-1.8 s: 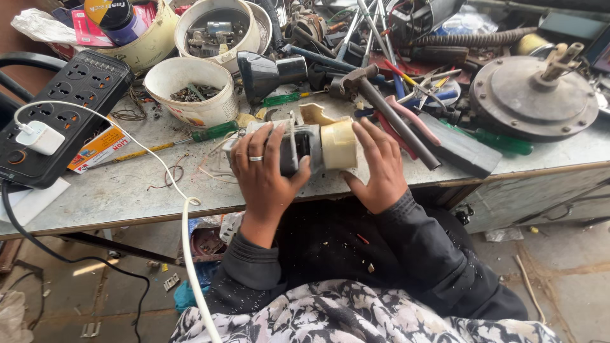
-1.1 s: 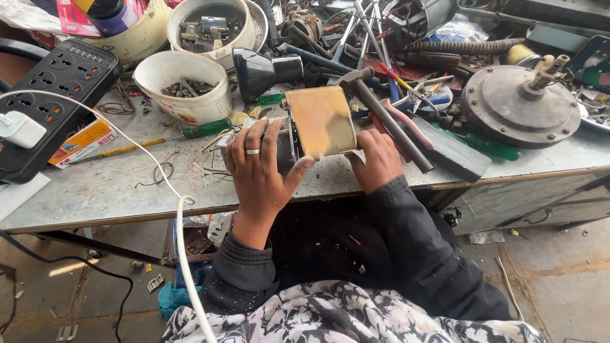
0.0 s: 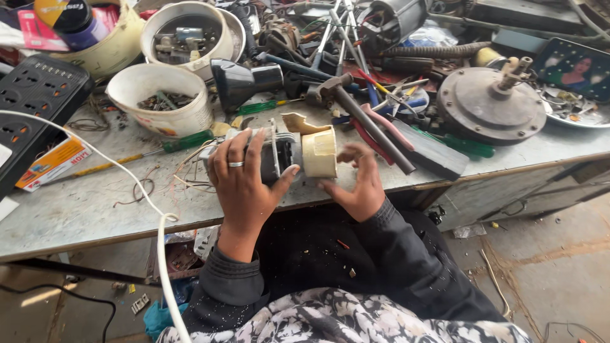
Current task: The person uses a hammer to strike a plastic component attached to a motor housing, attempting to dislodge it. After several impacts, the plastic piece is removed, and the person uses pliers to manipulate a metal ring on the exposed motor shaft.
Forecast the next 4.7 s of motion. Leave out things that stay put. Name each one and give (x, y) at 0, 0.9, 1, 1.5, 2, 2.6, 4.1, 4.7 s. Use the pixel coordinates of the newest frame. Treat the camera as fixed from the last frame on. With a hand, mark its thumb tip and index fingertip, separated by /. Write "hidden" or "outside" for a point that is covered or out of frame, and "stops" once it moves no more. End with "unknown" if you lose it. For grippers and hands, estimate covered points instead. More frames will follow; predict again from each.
grey electric motor with cream plastic coupler: (278, 155) (282, 148) (281, 147) (278, 136) (275, 132) (279, 128) (270, 147) (270, 147)
claw hammer: (365, 122) (359, 114) (355, 110) (483, 70) (576, 135) hidden (374, 25) (533, 164)
left hand: (298, 166)/(260, 133) (300, 176)/(261, 127) (303, 180)/(262, 121) (273, 171)/(253, 107) (273, 168)/(254, 108) (276, 163)/(257, 103) (550, 333)/(543, 310) outside
right hand: (323, 182)/(347, 143) (371, 147)/(376, 118) (374, 136)/(370, 107) (432, 164)/(481, 120) (478, 172)/(475, 168) (406, 180)/(408, 150) (367, 58)/outside (429, 196)/(446, 170)

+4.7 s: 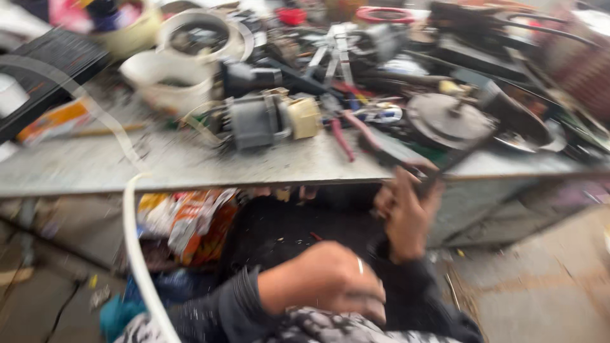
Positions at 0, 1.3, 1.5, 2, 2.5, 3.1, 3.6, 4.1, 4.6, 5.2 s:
grey electric motor with cream plastic coupler: (264, 120) (265, 128) (260, 131) (263, 129) (261, 131) (259, 131) (261, 130) (269, 126) (276, 122) (283, 119)
claw hammer: (469, 151) (407, 146) (393, 149) (351, 157) (348, 153) (333, 162) (333, 164) (341, 159) (353, 155) (365, 152)
left hand: (374, 316)/(375, 299) (280, 187)/(287, 144) (280, 191)/(282, 156) (290, 184)/(271, 149) (283, 183)/(253, 155) (278, 180)/(251, 159) (280, 180)/(254, 162) (280, 184)/(265, 156) (308, 182)/(311, 138) (303, 148)/(312, 106)
right hand: (391, 177)/(407, 157) (383, 186)/(386, 168) (373, 189)/(374, 174) (345, 200)/(343, 181) (345, 198)/(342, 178) (342, 203)/(341, 180) (343, 202)/(342, 179) (348, 198)/(348, 173) (358, 194)/(358, 173) (369, 192)/(368, 171)

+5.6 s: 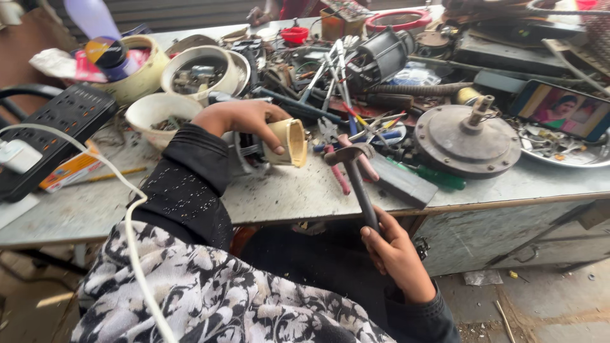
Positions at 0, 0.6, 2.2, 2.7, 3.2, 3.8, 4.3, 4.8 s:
grey electric motor with cream plastic coupler: (255, 145) (257, 135) (264, 146) (266, 147) (265, 149) (264, 151) (259, 154) (247, 159)
claw hammer: (359, 189) (349, 197) hidden (440, 64) (359, 120) (337, 145) (360, 133) (372, 143)
left hand: (276, 151)/(290, 125) (281, 132)/(277, 99) (253, 122)/(252, 137) (254, 123)/(254, 137) (257, 124)/(255, 136) (255, 125)/(252, 136) (274, 161)/(245, 136) (252, 178)/(230, 146)
right hand: (364, 232)/(364, 206) (353, 231)/(354, 210) (390, 160)/(382, 138) (387, 170)/(391, 134) (341, 186)/(339, 154) (328, 192)/(322, 156) (352, 158)/(349, 143) (321, 179)/(318, 165)

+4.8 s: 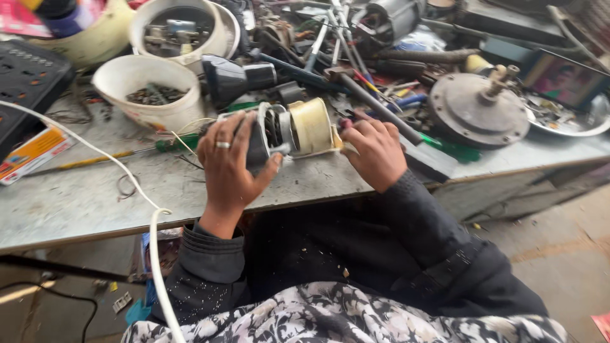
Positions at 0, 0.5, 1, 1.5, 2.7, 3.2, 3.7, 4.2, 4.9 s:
grey electric motor with cream plastic coupler: (272, 132) (272, 142) (277, 156) (272, 164) (271, 164) (272, 162) (269, 165) (270, 162) (272, 162)
broken cream plastic piece: (324, 150) (354, 92) (366, 65) stops
left hand: (278, 154)/(250, 117) (269, 163)/(253, 125) (275, 165)/(255, 135) (247, 158)/(247, 134) (242, 157)/(245, 135) (240, 157)/(246, 135) (242, 156)/(245, 134) (248, 160)/(252, 139) (249, 159)/(253, 140)
right hand: (344, 151)/(341, 135) (370, 105)/(379, 85) (306, 202)/(338, 127) (301, 218)/(322, 151) (296, 217)/(326, 155) (299, 227)/(337, 156) (319, 184)/(311, 164) (319, 178)/(314, 152) (324, 167)/(316, 155)

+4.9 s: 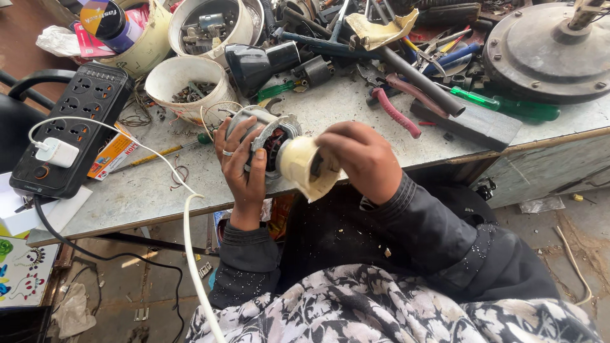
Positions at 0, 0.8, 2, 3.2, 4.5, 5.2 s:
grey electric motor with cream plastic coupler: (278, 151) (284, 153) (285, 147) (290, 118) stops
claw hammer: (414, 76) (414, 76) (414, 76) (414, 76) (395, 26) (348, 124)
left hand: (259, 150)/(263, 130) (262, 149)/(265, 130) (266, 146)/(265, 127) (300, 121)/(262, 91) (276, 99)/(265, 114) (280, 97)/(268, 114)
right hand: (327, 152)/(315, 141) (296, 218)/(332, 138) (319, 172)/(333, 126) (380, 117)/(378, 88) (412, 70)/(416, 54) (363, 171)/(362, 130)

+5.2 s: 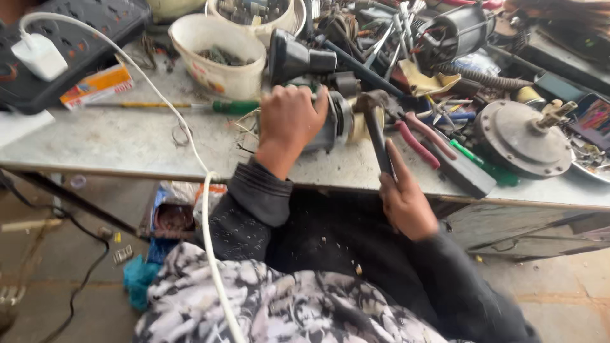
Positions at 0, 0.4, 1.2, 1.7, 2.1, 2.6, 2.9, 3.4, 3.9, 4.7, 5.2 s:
grey electric motor with cream plastic coupler: (326, 119) (330, 125) (327, 115) (322, 124) (313, 155) (318, 156) (314, 150) (311, 147) (313, 149) (325, 155) (327, 155)
claw hammer: (378, 141) (385, 143) (398, 147) (409, 136) (402, 143) (431, 159) stops
left hand: (323, 96)/(300, 107) (325, 97)/(304, 109) (320, 90)/(300, 98) (314, 93)/(301, 95) (305, 117)/(303, 116) (300, 107)/(304, 111) (276, 98)/(288, 106) (271, 96)/(286, 106) (289, 94)/(297, 108) (326, 103)/(319, 111) (319, 106)/(312, 104)
right hand: (379, 187)/(384, 151) (413, 190)/(423, 155) (400, 202)/(407, 168) (419, 174)/(409, 149) (424, 191)/(422, 172) (333, 206)/(381, 148) (331, 205)/(373, 144) (322, 200)/(371, 138) (343, 197)/(353, 166) (345, 207)/(371, 160) (335, 217)/(360, 174)

